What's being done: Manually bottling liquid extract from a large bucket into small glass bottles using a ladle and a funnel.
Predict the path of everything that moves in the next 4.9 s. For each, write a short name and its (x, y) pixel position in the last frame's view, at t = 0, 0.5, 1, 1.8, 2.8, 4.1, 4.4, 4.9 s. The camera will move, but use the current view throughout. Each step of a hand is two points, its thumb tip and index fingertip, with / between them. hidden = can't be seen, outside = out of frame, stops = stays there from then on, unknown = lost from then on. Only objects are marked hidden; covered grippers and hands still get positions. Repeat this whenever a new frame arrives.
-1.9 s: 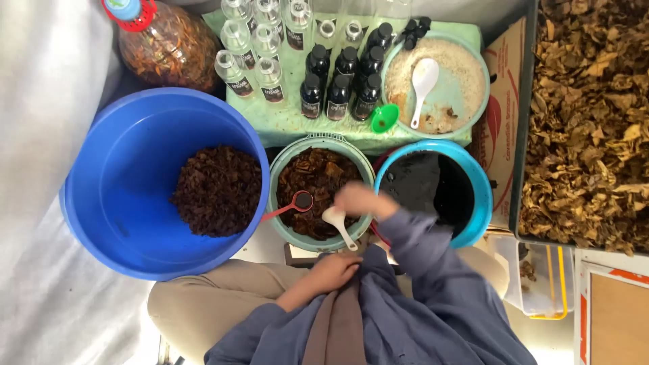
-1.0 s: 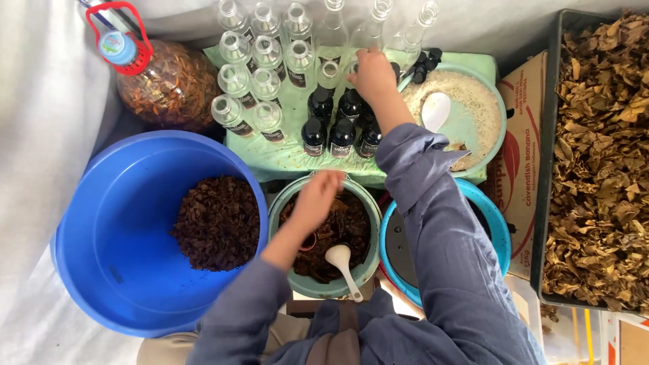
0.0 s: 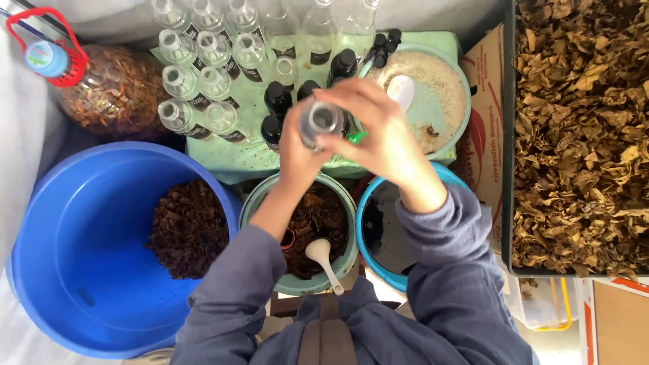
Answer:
small clear labeled bottle: (320, 124) (306, 232) (298, 232) (300, 243) (326, 233) (296, 237) (299, 237) (314, 244)
green plastic funnel: (356, 135) (356, 143) (347, 187) (323, 244) (323, 196) (282, 204) (291, 206) (307, 212)
white plastic ladle: (322, 258) (322, 258) (322, 258) (322, 258) (322, 258) (344, 247) (352, 254) (391, 211)
left hand: (339, 141)/(314, 101) (328, 246)/(298, 221) (318, 245)/(288, 221) (308, 253)/(290, 227) (351, 237)/(323, 204) (317, 244)/(287, 223) (317, 243)/(287, 222) (330, 244)/(305, 217)
right hand: (318, 141)/(318, 92) (342, 161)/(364, 122) (333, 205)/(364, 174) (326, 274)/(312, 214) (323, 256)/(347, 213) (359, 267)/(363, 261) (366, 264)/(371, 264) (404, 255)/(401, 240)

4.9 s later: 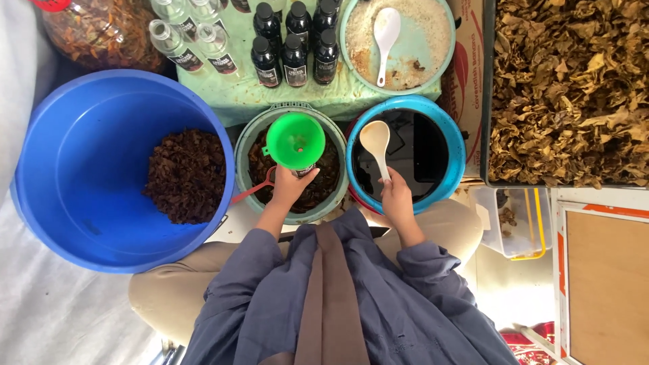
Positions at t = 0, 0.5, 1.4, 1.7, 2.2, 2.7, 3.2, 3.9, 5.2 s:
small clear labeled bottle: (301, 170) (302, 168) (304, 165) (310, 166) (315, 164) (313, 166) stops
green plastic funnel: (295, 141) (314, 151) (309, 141) (319, 143) (320, 149) (317, 147) (318, 145) (320, 139) (314, 138)
white plastic ladle: (377, 144) (376, 157) (392, 156) (393, 148) (344, 146) (335, 149) (330, 147) (325, 145) (384, 156)
left hand: (317, 172)/(292, 144) (318, 160)/(312, 150) (315, 162)/(298, 136) (321, 164)/(307, 137) (329, 167)/(316, 145) (325, 166)/(314, 140) (324, 171)/(312, 144) (324, 163)/(305, 136) (324, 164)/(301, 135)
right hand: (388, 182)/(386, 170) (388, 185)/(388, 177) (412, 190)/(406, 181) (423, 187)/(412, 175) (385, 181)/(373, 168) (374, 178)/(365, 165) (370, 178)/(361, 167) (367, 182)/(352, 167) (401, 181)/(395, 178)

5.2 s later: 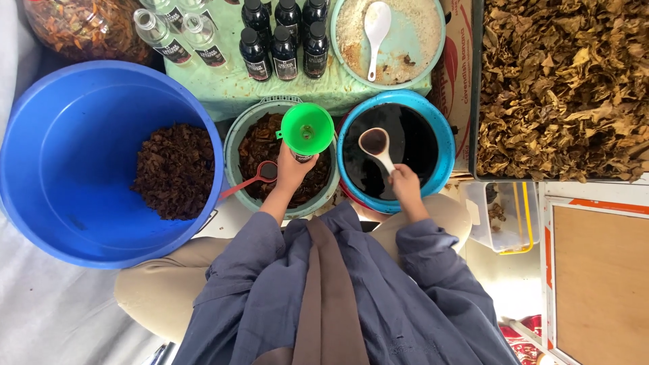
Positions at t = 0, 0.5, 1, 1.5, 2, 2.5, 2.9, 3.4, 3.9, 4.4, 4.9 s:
green plastic funnel: (307, 129) (312, 131) (311, 132) (316, 133) (325, 136) (321, 136) (319, 137) (320, 133) (312, 136) stops
white plastic ladle: (377, 147) (394, 143) (398, 142) (395, 142) (356, 129) (341, 131) (337, 134) (330, 137) (355, 129) (371, 150) (373, 154)
left hand: (318, 155)/(293, 126) (319, 156)/(297, 127) (320, 159)/(298, 129) (320, 161)/(301, 133) (329, 161)/(314, 142) (328, 159)/(315, 140) (326, 159)/(313, 137) (322, 159)/(310, 137) (319, 159)/(303, 134) stops
right hand: (395, 172)/(388, 168) (413, 172)/(406, 169) (425, 173)/(418, 169) (427, 173)/(419, 170) (399, 156)/(389, 152) (385, 156)/(382, 151) (379, 160)/(377, 155) (368, 172)/(365, 164) (380, 173)/(382, 164) (381, 176)/(381, 170) (387, 179)/(381, 175)

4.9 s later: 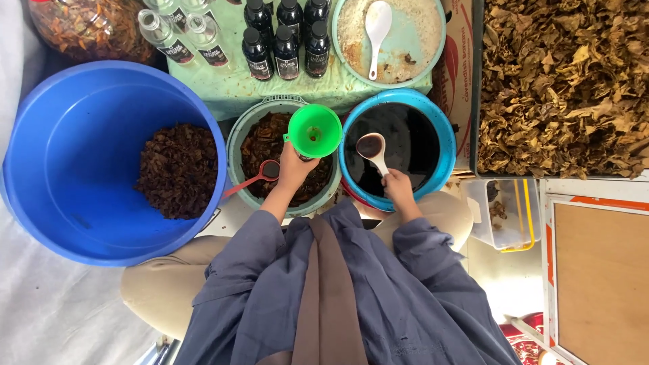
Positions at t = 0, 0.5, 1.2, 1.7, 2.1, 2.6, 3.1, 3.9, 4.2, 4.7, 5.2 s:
white plastic ladle: (373, 151) (387, 146) (386, 135) (339, 128) (332, 133) (322, 138) (362, 119) (370, 154) (382, 147) (386, 151) (392, 149)
right hand: (388, 176)/(381, 172) (408, 176)/(397, 172) (428, 167)/(409, 157) (392, 155)/(374, 141) (380, 158)/(366, 140) (372, 169)/(354, 153) (400, 165)/(391, 143) (387, 175)/(381, 172) (400, 175)/(393, 168) (407, 179)/(399, 172) (417, 179)/(407, 171)

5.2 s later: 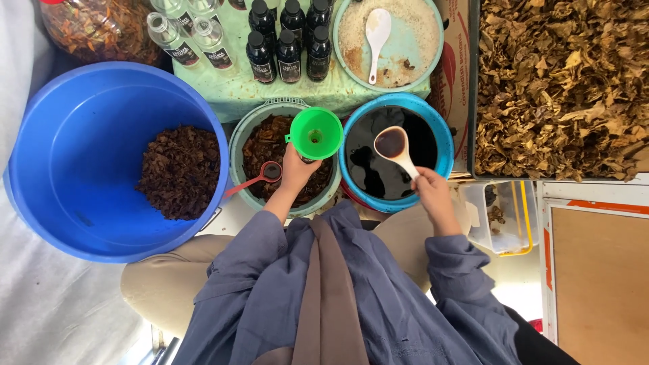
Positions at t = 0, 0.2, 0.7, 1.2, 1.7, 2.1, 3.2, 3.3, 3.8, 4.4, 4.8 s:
white plastic ladle: (396, 149) (403, 132) (342, 131) (333, 137) (331, 133) (329, 141) (367, 157) (370, 157) (377, 155) (383, 151) (389, 125)
right hand: (420, 179)/(410, 171) (437, 167)/(424, 155) (383, 163)/(375, 149) (368, 163)/(364, 148) (371, 165)/(364, 153) (373, 174)/(360, 162) (378, 181)/(379, 175) (380, 180)/(379, 175) (387, 179)/(382, 176) (395, 177)/(391, 173) (418, 162)/(407, 157)

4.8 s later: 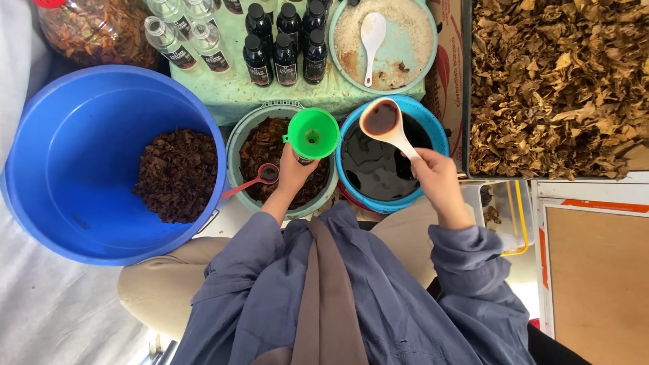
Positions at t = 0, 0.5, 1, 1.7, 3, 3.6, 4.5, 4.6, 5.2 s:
white plastic ladle: (386, 125) (334, 128) (325, 128) (320, 135) (369, 159) (378, 155) (382, 152) (383, 152) (354, 120)
right hand: (415, 161)/(404, 156) (371, 159)/(366, 151) (361, 157)/(358, 148) (359, 168)/(353, 163) (379, 182)/(376, 178) (389, 180)/(384, 176) (397, 183)/(391, 175) (398, 183)/(392, 176) (394, 162)/(385, 145)

